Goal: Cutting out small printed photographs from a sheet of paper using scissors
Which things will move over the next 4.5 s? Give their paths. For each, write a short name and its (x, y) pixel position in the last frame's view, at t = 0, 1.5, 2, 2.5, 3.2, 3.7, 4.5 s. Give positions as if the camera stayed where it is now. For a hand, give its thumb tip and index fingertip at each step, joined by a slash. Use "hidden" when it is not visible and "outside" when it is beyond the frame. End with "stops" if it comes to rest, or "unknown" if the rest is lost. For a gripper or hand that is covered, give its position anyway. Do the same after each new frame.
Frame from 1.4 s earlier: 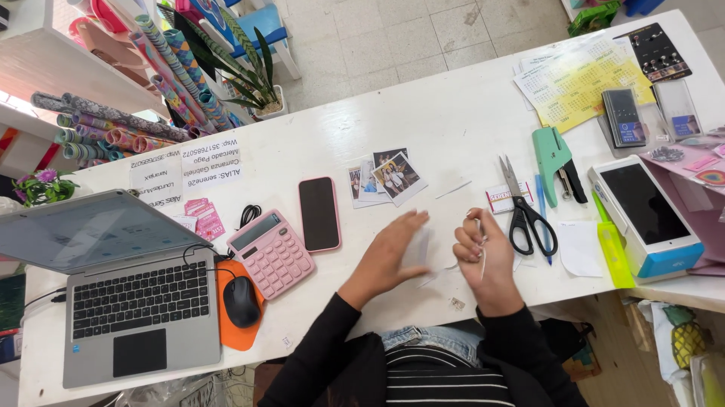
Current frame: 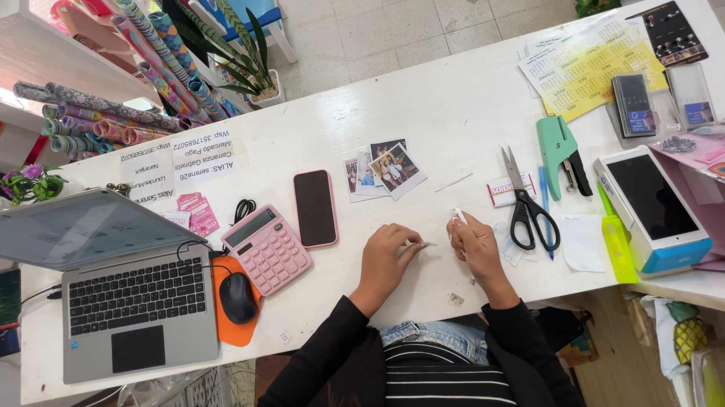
bunch of white paper scraps: (463, 228) (470, 246) (478, 241) (462, 233) (496, 229) (491, 224) (449, 249)
thin white paper strip: (454, 182) (454, 182) (460, 188) (458, 187) (462, 177) (463, 194) hidden
left hand: (422, 243)/(420, 242) (466, 197)/(467, 189) (448, 186)/(442, 187) (440, 223)/(436, 224) (465, 187)/(453, 178) (453, 188)/(452, 189) (466, 243)/(465, 238)
right hand: (458, 216)/(459, 245) (468, 209)/(474, 231) (475, 203)/(468, 213) (454, 207)/(450, 217) (485, 206)/(484, 217) (478, 201)/(478, 212) (456, 218)/(449, 245)

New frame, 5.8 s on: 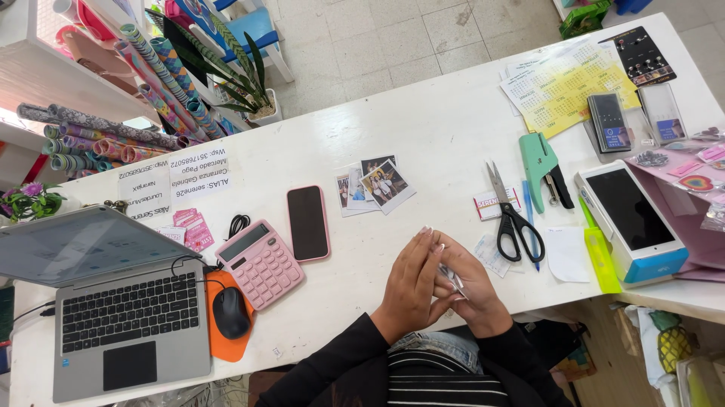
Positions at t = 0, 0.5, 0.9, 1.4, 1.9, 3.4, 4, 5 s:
bunch of white paper scraps: (449, 277) (429, 263) (440, 267) (454, 273) (421, 268) (428, 270) hidden hidden
left hand: (465, 295)/(442, 247) (432, 261)/(420, 232) (428, 268)/(433, 248) (455, 283)/(460, 264) (418, 262)/(422, 236) (427, 256)/(425, 256) (430, 297)/(446, 262) outside
right hand: (434, 249)/(419, 242) (434, 245)/(425, 248) (433, 243)/(425, 252) (456, 231)/(449, 246) (426, 251)/(418, 247) (432, 247)/(414, 244) (452, 250)/(431, 250) outside

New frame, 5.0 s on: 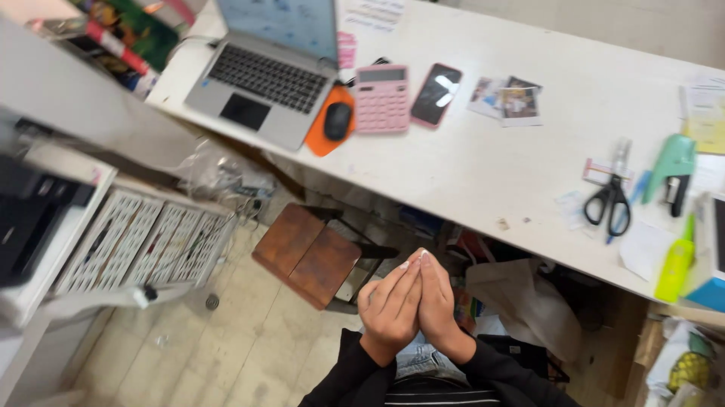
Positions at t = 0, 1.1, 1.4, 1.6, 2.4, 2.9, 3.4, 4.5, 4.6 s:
bunch of white paper scraps: hidden outside outside (34, 363) (177, 167) (182, 156) hidden hidden hidden
left hand: (420, 292)/(425, 271) outside outside (12, 379)/(17, 354) (158, 161)/(166, 154) (181, 160)/(187, 151) (169, 154)/(178, 152) (133, 160)/(133, 145) (123, 160)/(121, 141)
right hand: (424, 255)/(408, 275) outside (20, 402)/(27, 398) (56, 334)/(61, 328) (190, 161)/(190, 161) (185, 152)/(190, 150) (175, 149)/(194, 142) (131, 143)/(143, 125) (112, 144)/(125, 126)

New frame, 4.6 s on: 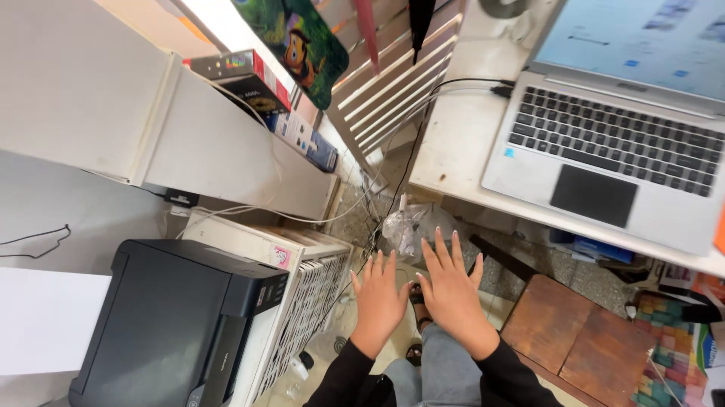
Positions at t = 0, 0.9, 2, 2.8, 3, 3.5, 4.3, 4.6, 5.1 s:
left hand: (410, 283)/(393, 252) outside outside outside outside outside outside outside outside
right hand: (420, 274)/(423, 241) outside outside outside outside outside outside outside outside

